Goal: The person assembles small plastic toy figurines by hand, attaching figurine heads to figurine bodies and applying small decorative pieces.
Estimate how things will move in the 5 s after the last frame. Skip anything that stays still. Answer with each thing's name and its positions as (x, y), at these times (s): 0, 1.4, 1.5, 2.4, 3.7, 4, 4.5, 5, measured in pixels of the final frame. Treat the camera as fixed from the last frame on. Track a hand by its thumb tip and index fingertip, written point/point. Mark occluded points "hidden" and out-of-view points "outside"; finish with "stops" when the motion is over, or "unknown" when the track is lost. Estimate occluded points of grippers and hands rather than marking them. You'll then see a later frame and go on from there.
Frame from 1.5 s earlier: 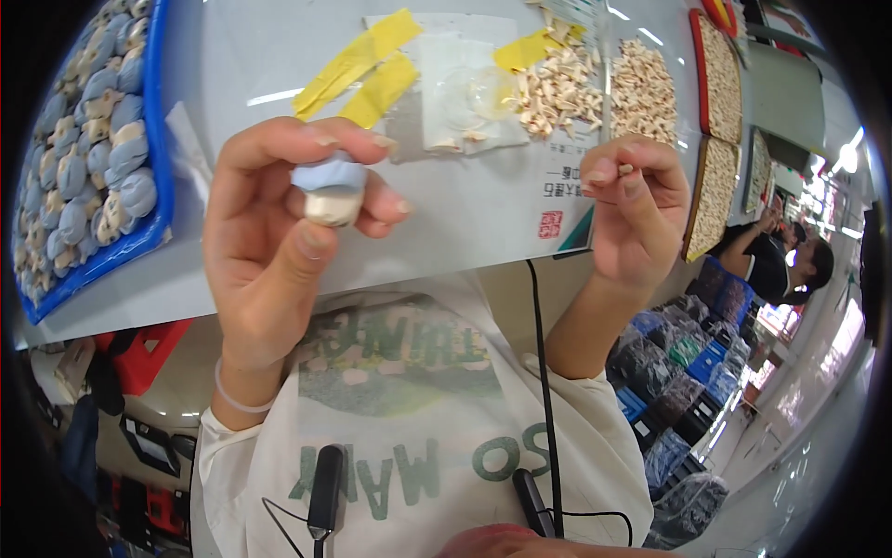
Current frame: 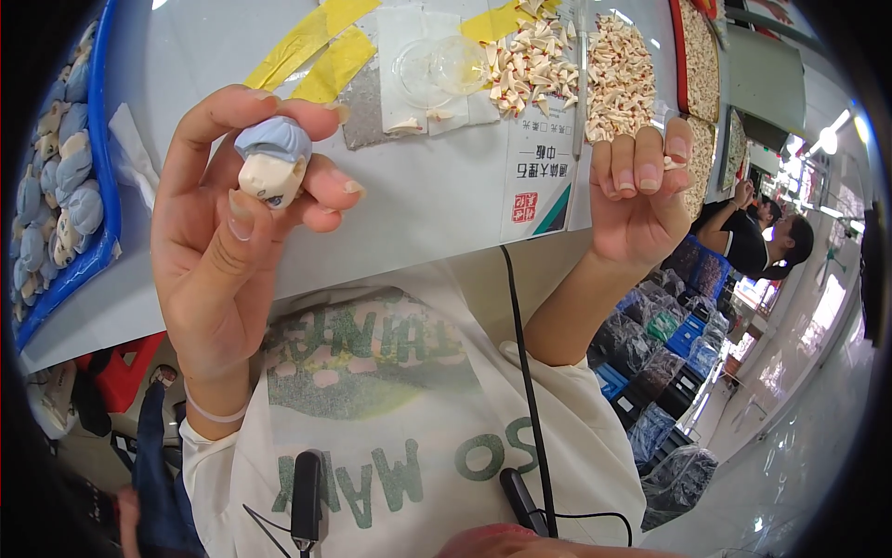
blue-haired figurine head: (273, 160) (290, 164) (293, 162) hidden (308, 167) (309, 167) (298, 165) (299, 172)
left hand: (241, 194)/(265, 86) (269, 199)/(280, 94) (273, 199)/(283, 94) unknown
right hand: (687, 191)/(678, 159) (564, 91)/(565, 82) (573, 90)/(573, 82) (538, 83)/(540, 66) (597, 45)/(594, 21) (547, 25)/(532, 3) outside outside

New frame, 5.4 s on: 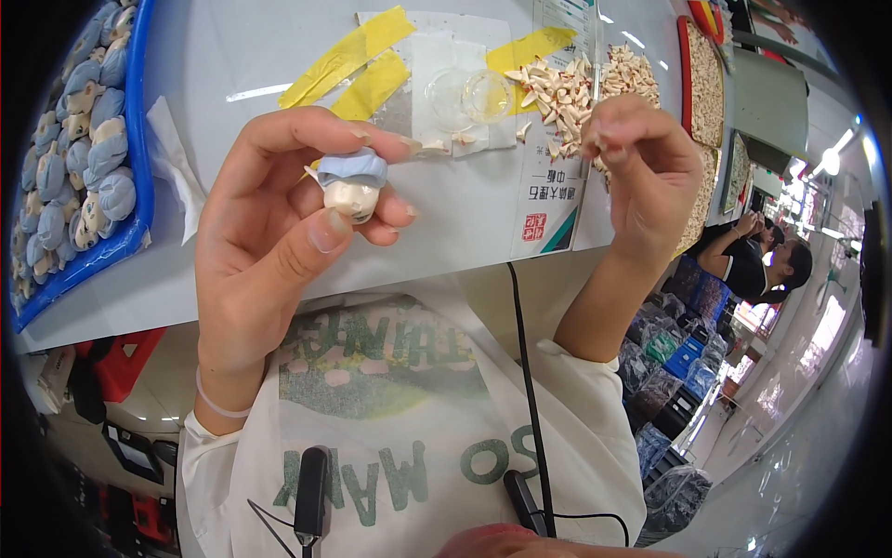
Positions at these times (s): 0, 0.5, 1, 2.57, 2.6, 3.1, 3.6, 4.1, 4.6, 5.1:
blue-haired figurine head: (351, 184) (349, 209) (336, 204) (364, 225) (365, 227) (367, 222) (378, 208) outside hidden hidden
small cream ear piece: (602, 144) (601, 189) (499, 97) (408, 240) (409, 237) (408, 237) (414, 220) hidden hidden hidden
left hand: (342, 220)/(344, 130) (317, 244)/(343, 143) (303, 234)/(337, 135) (351, 295)/(356, 148) (352, 296)/(358, 149) (375, 312)/(354, 175) (361, 273)/(368, 155) (300, 9)/outside unknown
right hand: (596, 138)/(600, 124) (601, 197)/(609, 171) (527, 89)/(521, 74) (396, 244)/(438, 207) (398, 247)/(439, 209) (397, 220)/(427, 205) (404, 239)/(444, 182) (567, 221)/(592, 201) (599, 230)/(607, 219) (569, 229)/(575, 224)

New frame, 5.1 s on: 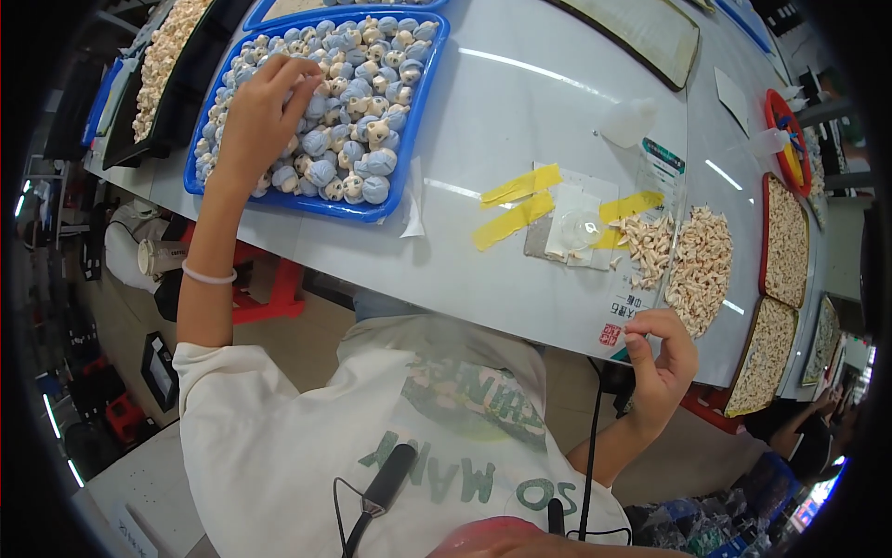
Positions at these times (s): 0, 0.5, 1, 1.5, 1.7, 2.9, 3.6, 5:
blue-haired figurine head: hidden hidden hidden (318, 138) (412, 222) (526, 277) (521, 259) (531, 276)
small cream ear piece: hidden hidden hidden hidden hidden (640, 258) (595, 236) (549, 303)
left hand: (316, 80)/(314, 73) (302, 78)/(307, 58) (289, 75)/(293, 53) (310, 128)/(326, 98) (401, 217)/(428, 214) (526, 310)/(537, 268) (518, 294)/(530, 241) (527, 313)/(541, 255)
right hand: (629, 333)/(634, 330) (661, 321)/(668, 316) (658, 251)/(658, 238) (674, 247)/(679, 244) (688, 267)/(692, 254) (638, 263)/(651, 246) (605, 236)/(612, 219) (550, 309)/(571, 299)

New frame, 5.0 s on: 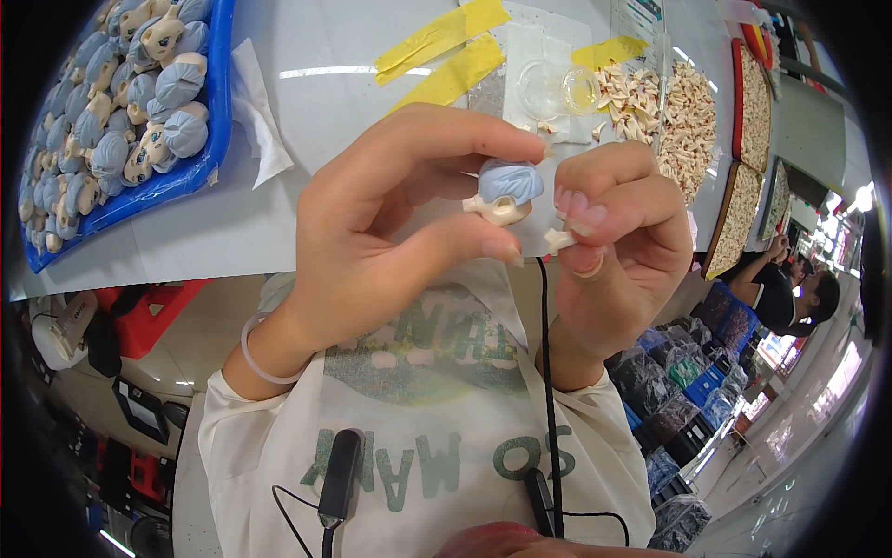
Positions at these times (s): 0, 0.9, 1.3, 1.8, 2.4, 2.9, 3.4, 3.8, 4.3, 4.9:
blue-haired figurine head: (507, 191) (516, 218) (519, 229) (505, 209) (501, 201) (503, 200) (503, 200) (506, 202) (503, 204) (510, 213)
small cream ear piece: (557, 240) (531, 242) (538, 241) (482, 223) (481, 217) (483, 217) (482, 216) (484, 218) (481, 220) (486, 225)
small cream ear piece: hidden hidden hidden hidden hidden hidden (635, 107) (673, 142) hidden hidden
left hand: (517, 259)/(517, 148) (527, 271)/(536, 198) (521, 283)/(527, 195) (521, 263)/(523, 179) (513, 249)/(517, 169) (514, 250)/(514, 166) (518, 251)/(515, 169) (517, 252)/(520, 171) (514, 250)/(518, 177) (516, 256)/(518, 184)
right hand: (572, 262)/(587, 221) (524, 236)/(558, 233) (644, 205)/(677, 178) (640, 120)/(639, 102) (675, 128)/(684, 119) (658, 135)/(664, 120) (649, 114)/(652, 108) (685, 142)/(691, 120) (648, 91)/(646, 76) (659, 94)/(663, 86)

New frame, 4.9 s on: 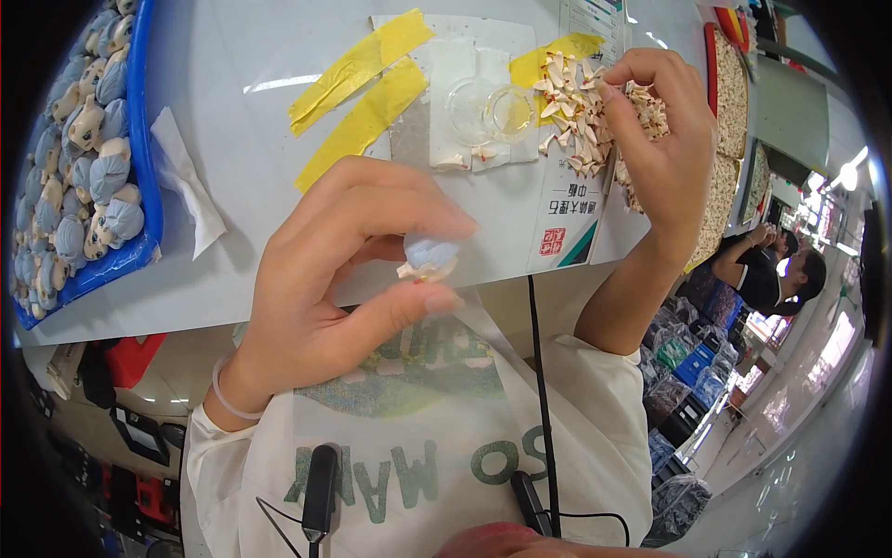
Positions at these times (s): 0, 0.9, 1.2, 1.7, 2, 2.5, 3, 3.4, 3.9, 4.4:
blue-haired figurine head: (431, 255) (425, 249) (430, 252) (432, 257) (433, 260) (394, 249) (405, 252) (388, 268) (402, 282) (398, 265)
small cream ear piece: hidden (607, 89) (621, 148) (608, 185) (629, 180) (529, 109) (505, 110) (531, 234) (441, 266) (442, 266)
left hand: (442, 298)/(437, 224) (431, 291)/(435, 224) (439, 298)/(438, 220) (438, 305)/(438, 222) (441, 317)/(441, 222) (420, 296)/(413, 221) (419, 333)/(416, 214) (394, 354)/(394, 206) (413, 349)/(384, 241) (406, 357)/(388, 209)
right hand: (609, 89)/(613, 80) (620, 106)/(621, 80) (621, 157)/(627, 119) (609, 200)/(621, 173) (638, 191)/(634, 160) (566, 109)/(563, 85) (558, 99)/(540, 78) (530, 211)/(558, 187) (447, 248)/(466, 262) (426, 283)/(479, 224)

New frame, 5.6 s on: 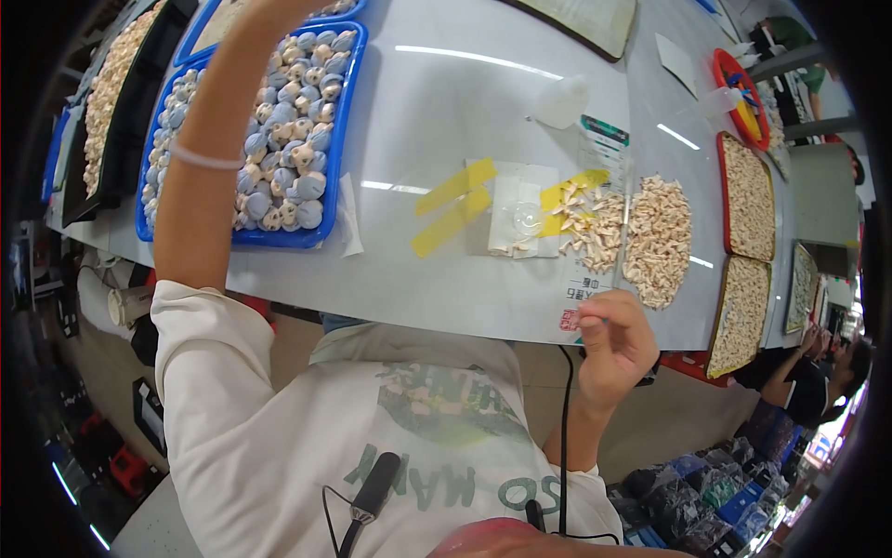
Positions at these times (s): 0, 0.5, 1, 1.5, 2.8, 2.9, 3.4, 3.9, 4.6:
blue-haired figurine head: hidden hidden (245, 92) (355, 234) (485, 268) (485, 269) (485, 267) (476, 275) (471, 266)
small cream ear piece: hidden hidden hidden hidden (599, 219) (608, 236) (613, 280) (600, 260) (583, 218)
left hand: outside (276, 146)/(295, 128) (257, 94)/(252, 73) (365, 256)/(358, 212) (492, 290)/(494, 255) (492, 289)/(495, 254) (487, 286)/(491, 254) (476, 314)/(486, 254) (468, 270)/(488, 241)
right hand: (581, 315)/(586, 309) (553, 304)/(557, 295) (611, 289)/(616, 280) (611, 244)/(614, 236) (610, 232)/(611, 223) (617, 241)/(619, 233) (606, 287)/(620, 271) (597, 271)/(610, 252) (585, 222)/(596, 204)

